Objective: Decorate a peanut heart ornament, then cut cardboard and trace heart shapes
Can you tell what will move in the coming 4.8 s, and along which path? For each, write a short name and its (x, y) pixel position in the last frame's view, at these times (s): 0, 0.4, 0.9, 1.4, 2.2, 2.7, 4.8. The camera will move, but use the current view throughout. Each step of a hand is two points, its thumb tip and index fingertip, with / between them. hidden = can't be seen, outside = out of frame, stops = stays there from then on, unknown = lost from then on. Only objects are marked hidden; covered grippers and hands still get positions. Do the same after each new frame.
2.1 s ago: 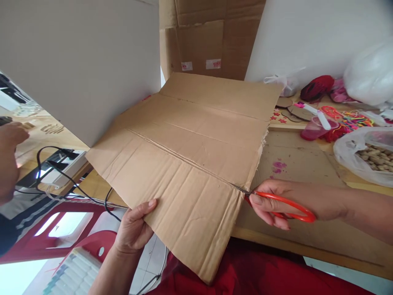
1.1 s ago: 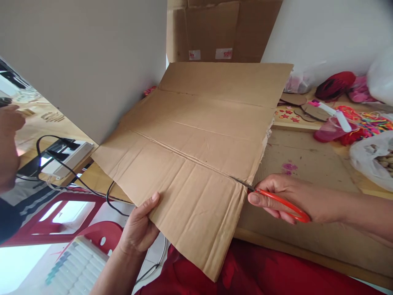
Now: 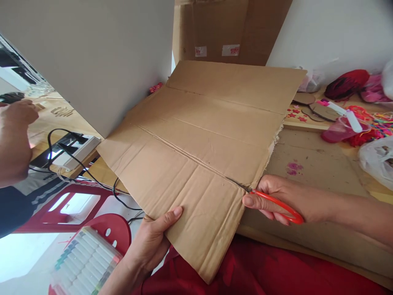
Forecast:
large creased cardboard sheet: (206, 133) (209, 132) (211, 134) (209, 133) (214, 131) (216, 131) (252, 148)
red-handled scissors: (267, 199) (263, 198) (258, 196) (258, 193) (257, 187) (258, 189) (358, 230)
left hand: (183, 209)/(176, 193) (184, 210)/(176, 194) (183, 210)/(176, 194) (183, 212)/(175, 195) (167, 195)/(172, 190) (167, 199)/(175, 193) (303, 254)/(283, 229)

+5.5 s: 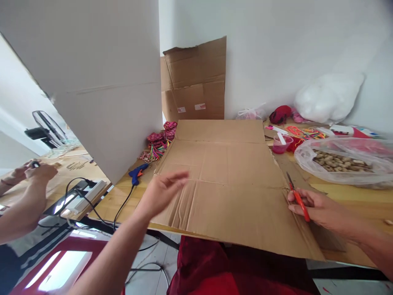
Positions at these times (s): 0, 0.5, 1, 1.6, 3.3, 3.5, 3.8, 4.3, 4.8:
large creased cardboard sheet: (220, 166) (219, 169) (222, 169) (212, 167) (222, 170) (223, 169) (225, 162) (220, 153) (221, 155)
red-handled scissors: (297, 198) (297, 197) (266, 196) (233, 196) (230, 196) (229, 197) (229, 194) (217, 181) (195, 181)
left hand: (186, 181)/(186, 173) (174, 164)/(168, 162) (173, 165)/(168, 162) (217, 192)/(219, 193) (178, 151)/(169, 145) (179, 147)/(172, 145) (182, 148)/(162, 140) (182, 150)/(162, 136) (180, 148)/(160, 139)

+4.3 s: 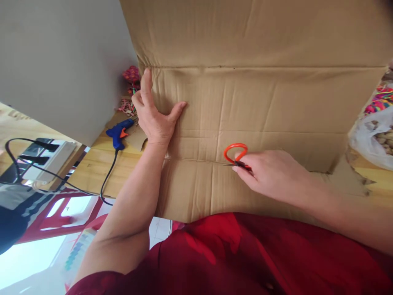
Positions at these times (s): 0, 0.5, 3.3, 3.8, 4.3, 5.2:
large creased cardboard sheet: (249, 115) (251, 119) (206, 116) (207, 115) (204, 111) (220, 116)
red-handled scissors: (237, 158) (205, 154) hidden (157, 152) (164, 151) (167, 154)
left hand: (186, 104)/(148, 71) (183, 100)/(144, 77) (149, 104)/(151, 99) (152, 103)/(151, 98) (155, 101)/(153, 95) (157, 97)/(162, 93)
right hand: (236, 167)/(247, 175) (221, 159)/(225, 166) unknown

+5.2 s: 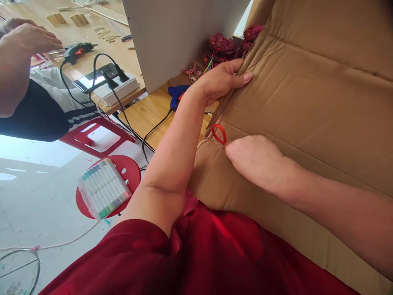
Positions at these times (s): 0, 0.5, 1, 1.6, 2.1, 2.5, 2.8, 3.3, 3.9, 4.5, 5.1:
large creased cardboard sheet: (307, 131) (309, 127) (302, 112) (301, 114) (301, 113) (300, 112) (300, 112) (297, 112) (300, 114) (300, 116) (305, 120)
red-handled scissors: (221, 138) (222, 129) (224, 129) (229, 134) (234, 132) (229, 131) (229, 130) (226, 132) (227, 134) (235, 141) (239, 144)
left hand: (253, 77)/(262, 76) (254, 68)/(262, 70) (252, 62)/(249, 79) (251, 60)/(251, 75) (199, 111)/(212, 91) (250, 88)/(227, 89) (250, 64)/(254, 75) (256, 64)/(250, 77) (260, 64)/(245, 76) (254, 63)/(243, 83) (260, 63)/(249, 72)
right hand: (240, 150)/(235, 157) (236, 140)/(234, 146) (236, 139)/(236, 146) (240, 147)/(242, 151) (238, 146)/(247, 147) (235, 144)/(242, 147) (233, 143)/(242, 145) (236, 142)/(241, 147) (244, 148)/(245, 152) (248, 152)/(252, 157) (262, 154)/(255, 159)

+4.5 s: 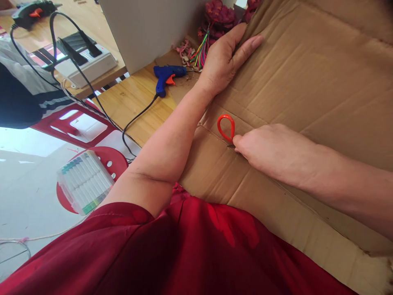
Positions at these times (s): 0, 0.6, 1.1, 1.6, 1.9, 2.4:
large creased cardboard sheet: (304, 107) (309, 111) (309, 109) (312, 110) stops
red-handled scissors: (228, 134) (233, 137) (242, 142) (246, 146) (250, 149) (254, 153)
left hand: (256, 34)/(242, 64) (264, 34)/(250, 49) (260, 37)/(248, 48) (262, 37)/(247, 50) (259, 37)/(249, 48) (257, 37)/(255, 49)
right hand: (242, 148)/(246, 153) (257, 150)/(249, 155) (265, 156)/(258, 162) (272, 160)/(262, 166) (277, 165)/(265, 169) (279, 171)/(269, 173)

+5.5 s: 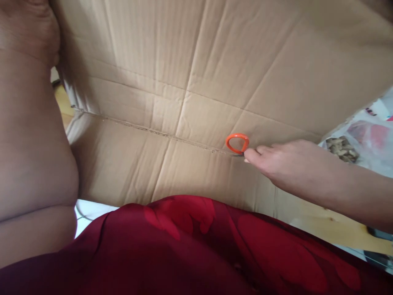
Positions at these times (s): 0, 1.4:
red-handled scissors: (239, 147) (270, 155)
right hand: (277, 158)/(256, 162) (313, 172)/(287, 171)

